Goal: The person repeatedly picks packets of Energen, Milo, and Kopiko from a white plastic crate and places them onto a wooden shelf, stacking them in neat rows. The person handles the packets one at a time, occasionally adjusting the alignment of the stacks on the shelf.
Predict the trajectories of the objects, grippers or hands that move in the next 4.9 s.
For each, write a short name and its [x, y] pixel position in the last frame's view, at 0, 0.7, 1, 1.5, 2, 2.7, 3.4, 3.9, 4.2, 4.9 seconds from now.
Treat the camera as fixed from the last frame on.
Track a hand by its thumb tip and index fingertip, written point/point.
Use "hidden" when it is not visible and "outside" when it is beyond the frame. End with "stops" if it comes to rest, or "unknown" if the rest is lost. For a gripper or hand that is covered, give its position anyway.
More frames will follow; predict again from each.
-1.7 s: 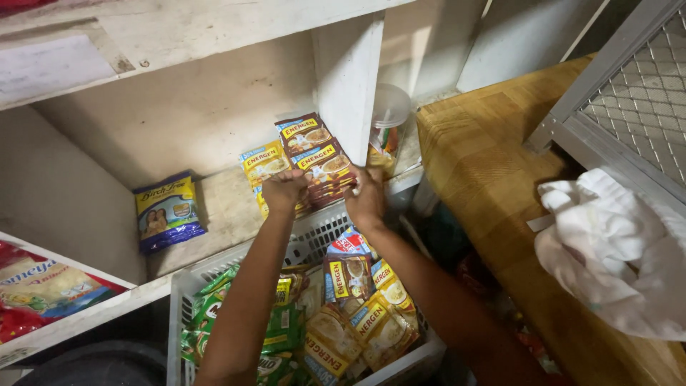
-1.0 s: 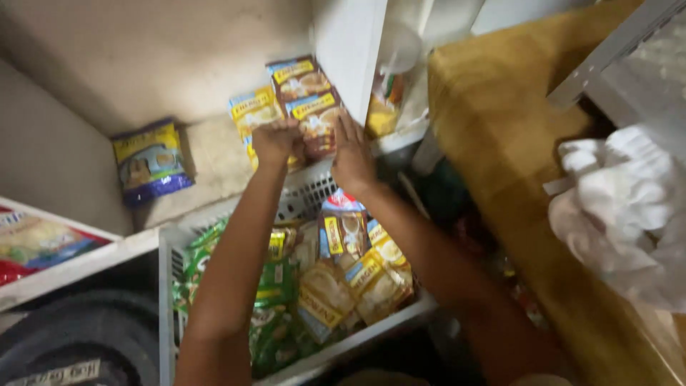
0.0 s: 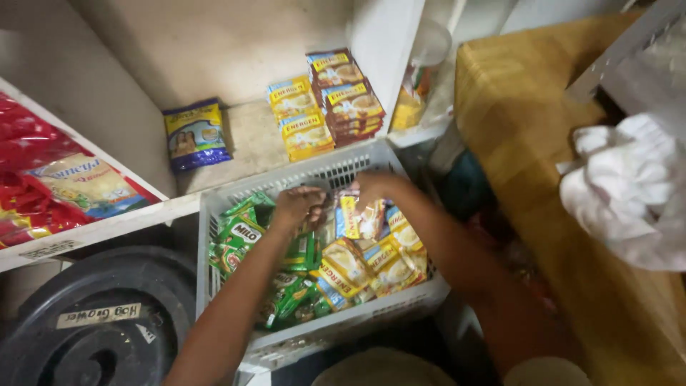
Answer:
brown Energen packet: [360, 217] [328, 155] [337, 183] [331, 192] [328, 198] [305, 193] [316, 162] [326, 178] [317, 165] [324, 172]
left hand: [323, 197]/[323, 196] [318, 172]/[317, 174] [322, 189]/[317, 189] [316, 180]/[316, 178] [324, 184]/[324, 183] [304, 167]/[293, 174] [319, 178]/[315, 167] [311, 175]/[311, 177] [302, 166]/[302, 168] [307, 168]/[320, 171]
right hand: [360, 216]/[356, 201] [339, 149]/[334, 139] [353, 147]/[344, 125] [339, 160]/[331, 161] [358, 134]/[332, 144] [348, 145]/[325, 167] [334, 155]/[326, 150] [326, 164]/[323, 159] [341, 145]/[332, 142] [335, 153]/[330, 153]

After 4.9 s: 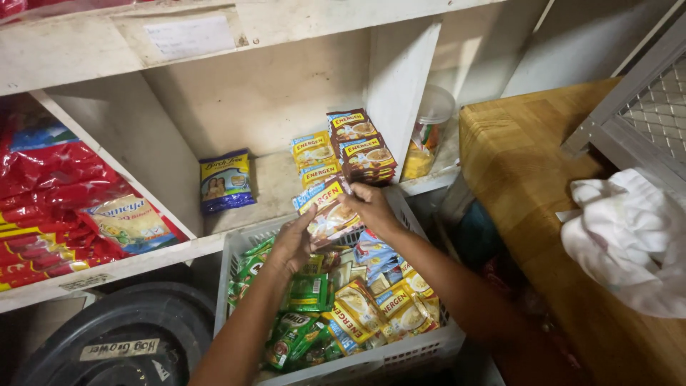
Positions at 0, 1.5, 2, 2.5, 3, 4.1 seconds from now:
brown Energen packet: [328, 211] [350, 111] [351, 118] stops
yellow Energen packet: [355, 314] [355, 314] [355, 314] [355, 314] [355, 314] [352, 328]
left hand: [313, 208]/[326, 212] [331, 123]/[330, 118] [334, 125]/[334, 121] [340, 123]/[341, 125] [320, 129]/[322, 129] [285, 228]/[287, 224]
right hand: [340, 195]/[336, 195] [372, 99]/[370, 98] [367, 123]/[367, 121] [366, 122]/[357, 113] [371, 113]/[361, 107] [351, 311]/[346, 292]

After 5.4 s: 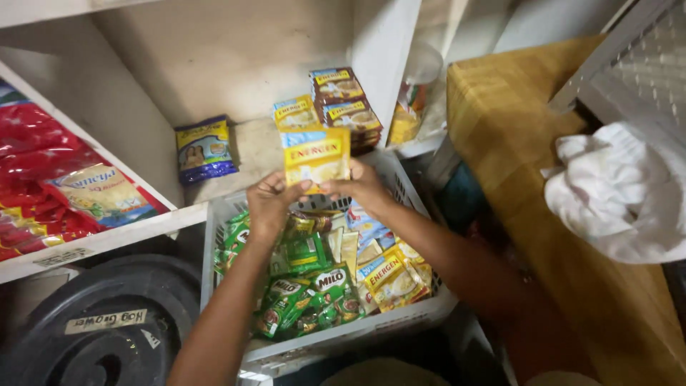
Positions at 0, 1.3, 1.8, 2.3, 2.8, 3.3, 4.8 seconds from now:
yellow Energen packet: [316, 158] [287, 130] [294, 131] [303, 143] [305, 143] [304, 148] [299, 137]
brown Energen packet: [308, 222] [308, 222] [308, 222] [308, 222] [308, 222] [308, 222] [296, 213]
left hand: [308, 185]/[304, 176] [260, 144]/[264, 145] [276, 144]/[271, 140] [289, 154]/[286, 153] [292, 153]/[290, 152] [289, 155]/[281, 161] [259, 181]/[260, 183]
right hand: [325, 183]/[325, 167] [315, 125]/[316, 122] [317, 118]/[316, 121] [321, 125]/[322, 125] [316, 154]/[322, 157] [314, 158]/[316, 159] [302, 212]/[301, 210]

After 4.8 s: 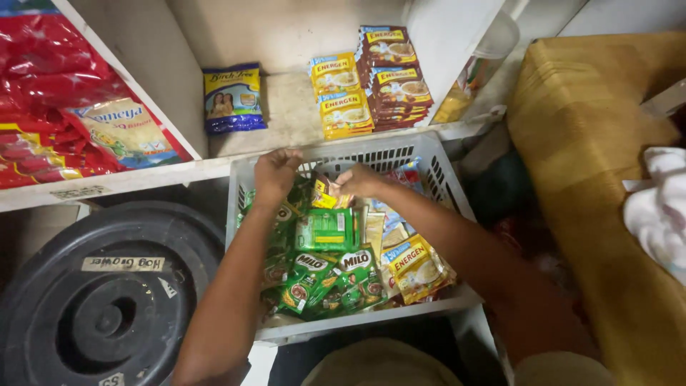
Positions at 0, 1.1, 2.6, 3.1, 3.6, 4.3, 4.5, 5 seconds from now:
brown Energen packet: [331, 194] [330, 136] [364, 138] [327, 156] [337, 166] [328, 141] [328, 141] [341, 112]
left hand: [298, 156]/[298, 158] [329, 170]/[327, 159] [351, 177]/[374, 163] [319, 166]/[320, 160] [316, 151]/[317, 166] [324, 164]/[320, 147] [321, 160]/[318, 151] [321, 133]/[319, 133]
right hand: [336, 193]/[335, 190] [346, 160]/[342, 151] [390, 122]/[377, 118] [393, 122]/[362, 137] [355, 154]/[349, 145] [346, 159]/[340, 155] [352, 149]/[347, 150] [373, 122]/[371, 124]

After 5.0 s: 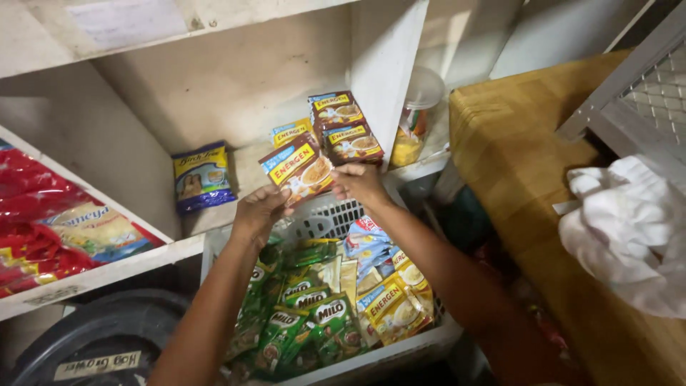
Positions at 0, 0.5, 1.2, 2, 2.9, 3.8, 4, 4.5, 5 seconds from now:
brown Energen packet: [299, 169] [353, 137] [357, 139] [363, 150] [360, 140] stops
yellow Energen packet: [391, 309] [391, 309] [391, 309] [391, 309] [389, 320] [323, 232] [324, 236] [302, 220] [289, 198]
left hand: [283, 190]/[283, 190] [334, 151]/[329, 149] [342, 147]/[336, 147] [340, 158]/[332, 168] [322, 256]/[324, 255] [320, 245]/[322, 234] [315, 247]/[314, 238] [296, 232]/[299, 223] [287, 218]/[281, 205]
right hand: [332, 174]/[331, 175] [386, 147]/[386, 144] [385, 155]/[385, 148] [371, 175]/[368, 166] [379, 308]/[380, 297] [323, 209]/[323, 203] [314, 231]/[319, 218] [327, 194]/[326, 190] [313, 206]/[314, 206]

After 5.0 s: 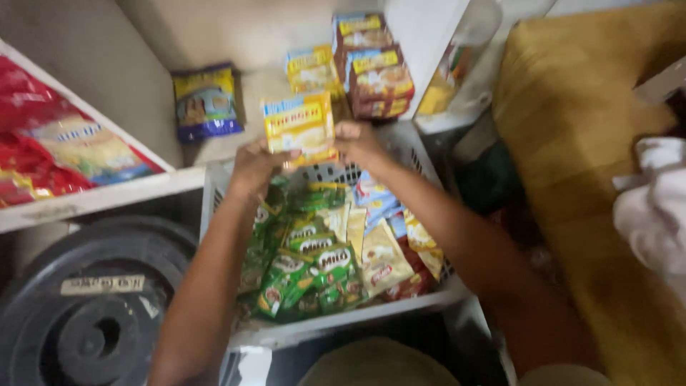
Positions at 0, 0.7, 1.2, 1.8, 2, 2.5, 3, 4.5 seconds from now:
yellow Energen packet: [300, 129] [304, 120] [304, 80] [320, 63] [325, 62] [322, 63] [311, 66] [311, 66]
left hand: [296, 152]/[291, 137] [286, 140]/[288, 137] [285, 103]/[286, 101] [307, 82]/[306, 79] [310, 79]/[309, 78] [309, 76]/[307, 79] [276, 97]/[273, 95] [309, 177]/[311, 179]
right hand: [326, 142]/[327, 142] [328, 126]/[328, 130] [332, 89]/[327, 85] [337, 63]/[337, 66] [333, 77]/[336, 62] [328, 82]/[334, 65] [337, 85]/[324, 71] [349, 209]/[350, 211]

